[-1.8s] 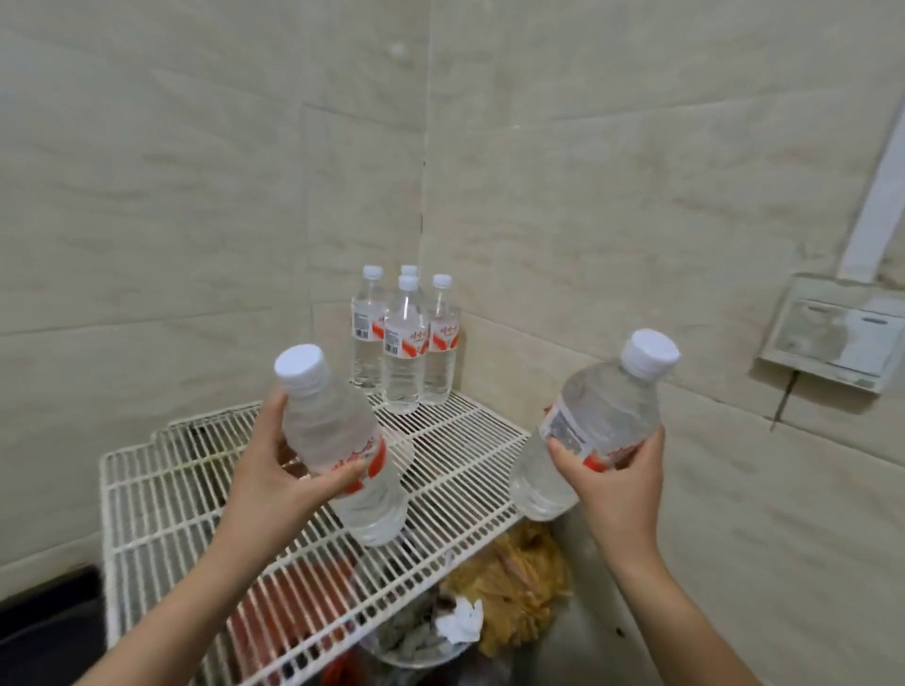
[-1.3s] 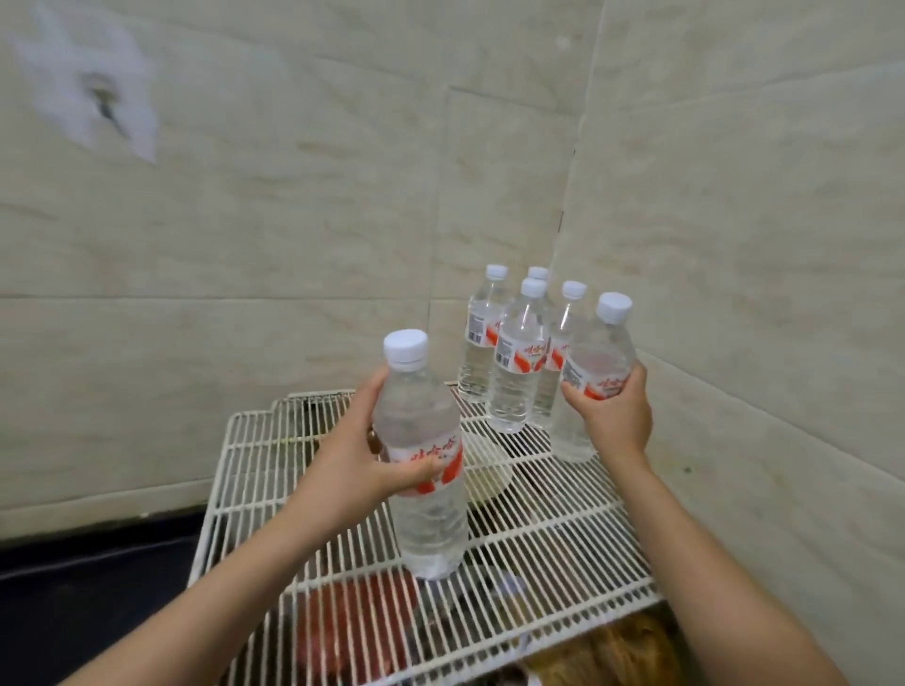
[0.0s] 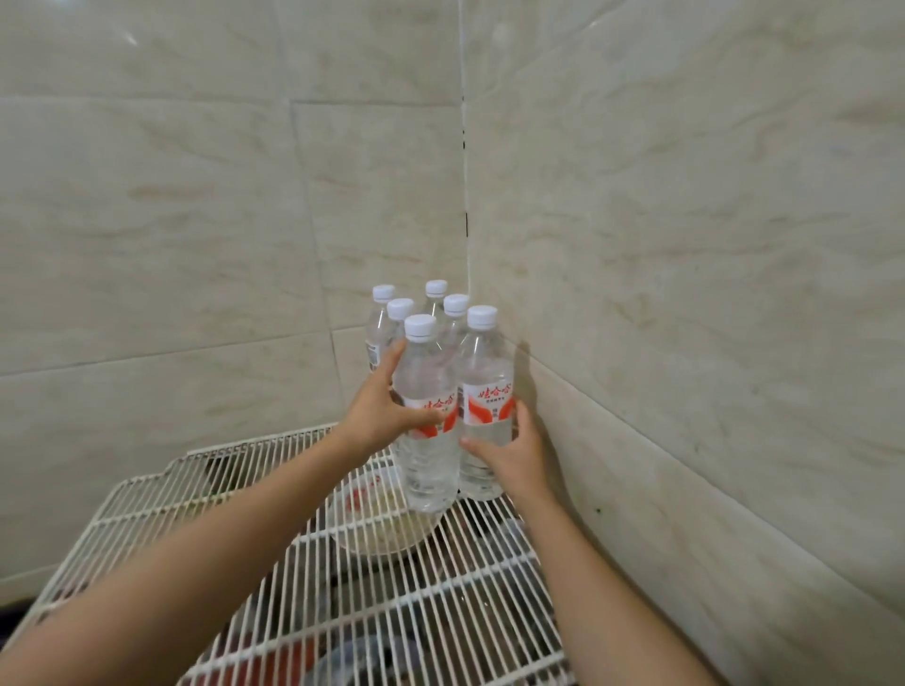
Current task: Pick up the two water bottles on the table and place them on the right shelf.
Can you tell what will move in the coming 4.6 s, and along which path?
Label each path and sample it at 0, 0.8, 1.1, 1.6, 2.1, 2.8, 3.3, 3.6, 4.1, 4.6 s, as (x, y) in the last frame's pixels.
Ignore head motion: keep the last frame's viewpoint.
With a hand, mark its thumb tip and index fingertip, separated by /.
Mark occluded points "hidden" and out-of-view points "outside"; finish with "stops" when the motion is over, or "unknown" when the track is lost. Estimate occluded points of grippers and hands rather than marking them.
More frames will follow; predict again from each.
left hand: (449, 415)/(421, 331) (285, 521)/(270, 491) outside unknown
right hand: (456, 440)/(489, 395) (332, 549)/(320, 492) (243, 609)/(227, 553) unknown

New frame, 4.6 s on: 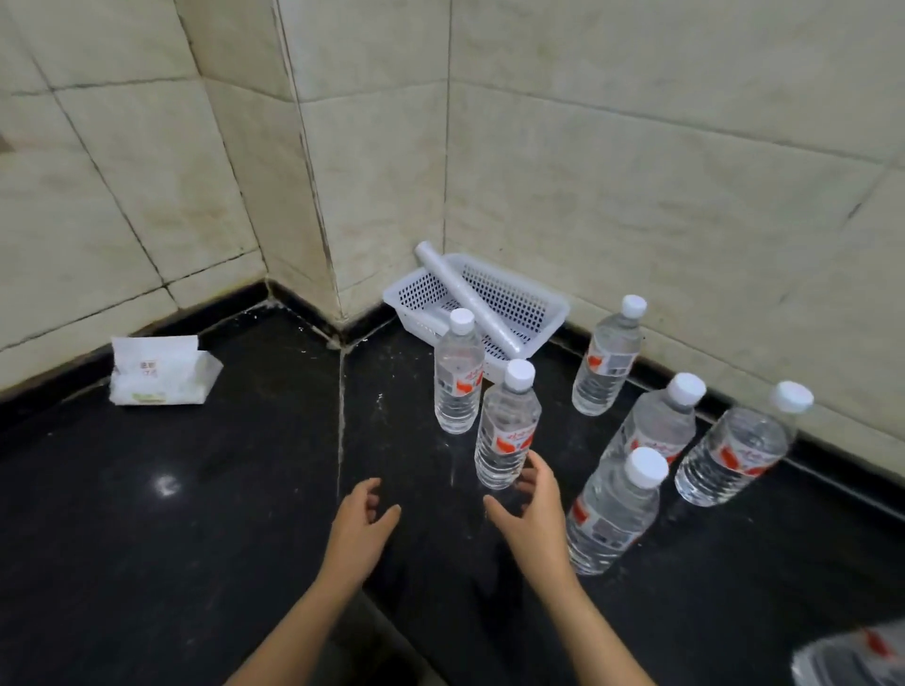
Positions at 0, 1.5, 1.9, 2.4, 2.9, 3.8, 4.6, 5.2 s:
clear water bottle with red label: (458, 373) (420, 444) outside outside outside hidden hidden hidden
clear water bottle with red label: (506, 427) (492, 509) outside hidden hidden hidden hidden hidden
left hand: (398, 508)/(381, 480) (428, 477)/(433, 417) outside/(465, 641) outside outside unknown
right hand: (482, 502)/(519, 449) (456, 511)/(517, 487) outside unknown

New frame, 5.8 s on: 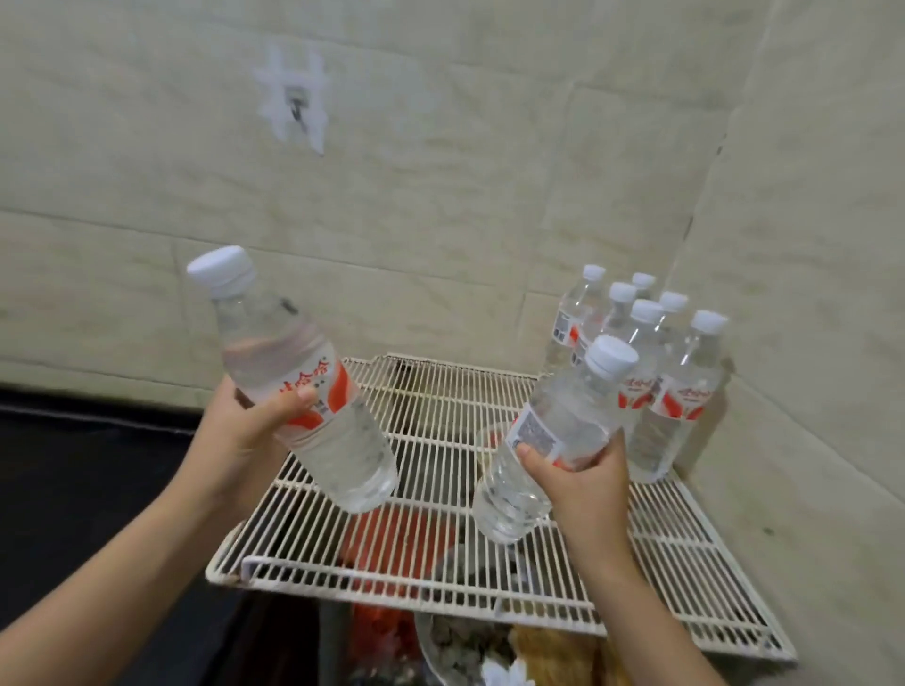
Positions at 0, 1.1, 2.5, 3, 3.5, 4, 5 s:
clear water bottle with red label: (301, 386) (372, 313) (485, 323) stops
clear water bottle with red label: (552, 441) (526, 326) stops
left hand: (320, 402)/(324, 358) (381, 314)/(386, 292) (383, 365)/(376, 349) outside unknown
right hand: (511, 447)/(563, 406) (507, 320)/(554, 322) (427, 404)/(437, 395) (120, 597)/(124, 537) outside unknown

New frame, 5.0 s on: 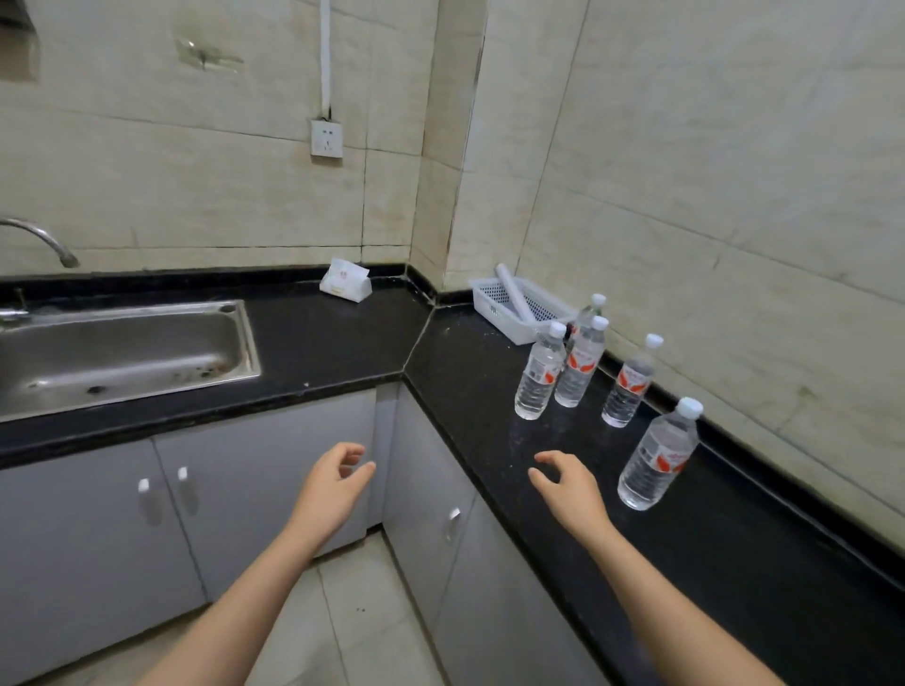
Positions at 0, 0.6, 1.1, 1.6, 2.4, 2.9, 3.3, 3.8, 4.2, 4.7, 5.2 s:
clear water bottle with red label: (539, 372) (539, 372) (539, 372) (542, 363) (514, 356) (525, 349) (550, 356) (623, 569) outside hidden hidden
clear water bottle with red label: (580, 362) (580, 362) (580, 362) (580, 362) (569, 367) (547, 409) (551, 460) outside hidden hidden hidden
left hand: (369, 460)/(367, 449) (409, 361)/(413, 358) (492, 386)/(488, 366) (555, 371)/(548, 354) (519, 352)/(527, 354) (519, 349)/(548, 356) (530, 361)/(582, 369) (588, 580)/(721, 627) outside unknown
right hand: (530, 468)/(534, 455) (510, 415)/(522, 413) (566, 414)/(571, 407) (577, 367)/(609, 365) (553, 366)/(588, 366) (537, 408)/(573, 410) (529, 446)/(589, 477) outside unknown

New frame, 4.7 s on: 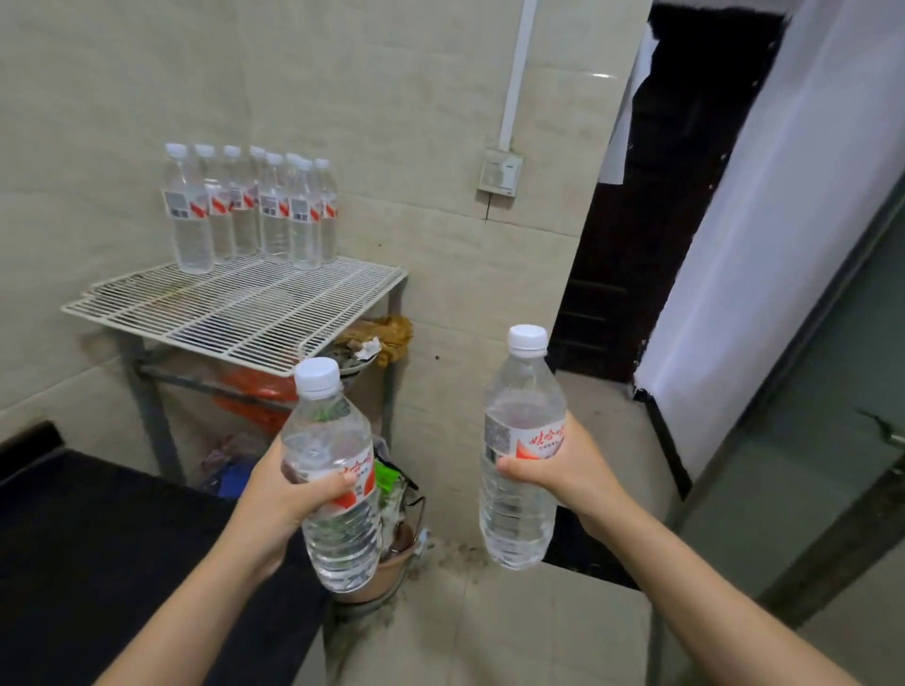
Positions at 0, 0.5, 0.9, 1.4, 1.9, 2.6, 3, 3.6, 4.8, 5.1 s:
clear water bottle with red label: (332, 477) (391, 342) (358, 234) (240, 207) (180, 198) (232, 213) stops
clear water bottle with red label: (520, 448) (490, 318) (443, 244) (328, 198) (250, 204) (263, 206) (274, 200) (284, 200) hidden hidden
left hand: (360, 507)/(344, 427) (424, 350)/(379, 321) (387, 238)/(337, 220) (273, 202)/(216, 190) (206, 195)/(164, 183) (252, 205)/(223, 190) (250, 215)/(206, 202) (217, 300)/(177, 300) unknown
right hand: (489, 470)/(507, 412) (472, 337)/(476, 302) (424, 263)/(424, 232) (310, 209)/(313, 183) (232, 217)/(239, 193) (249, 218)/(248, 218) (270, 228)/(262, 232) (259, 264)/(238, 265) outside unknown

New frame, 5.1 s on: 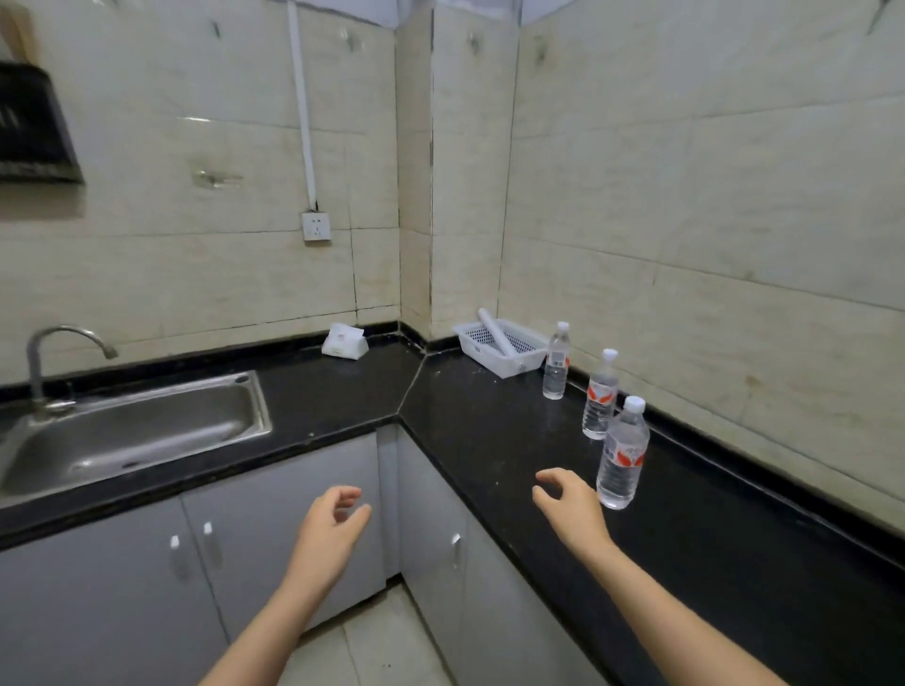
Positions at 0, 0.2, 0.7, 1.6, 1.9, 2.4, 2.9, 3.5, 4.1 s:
clear water bottle with red label: (556, 362) (556, 362) (556, 362) (556, 362) (556, 361) (538, 346) (512, 319) (579, 428) outside
clear water bottle with red label: (601, 395) (601, 395) (601, 395) (601, 394) (604, 390) (579, 370) (548, 349) (588, 551) outside
left hand: (367, 501)/(366, 492) (378, 417)/(377, 409) (459, 377)/(460, 372) (552, 365)/(545, 343) (561, 362)/(561, 358) (542, 351)/(542, 339) (514, 325)/(519, 313) (562, 439)/(610, 431) outside
right hand: (536, 491)/(534, 477) (514, 428)/(516, 421) (543, 398)/(557, 392) (578, 381)/(623, 377) (586, 382)/(617, 367) (565, 356)/(593, 344) (533, 332)/(564, 317) (569, 487)/(637, 507) unknown

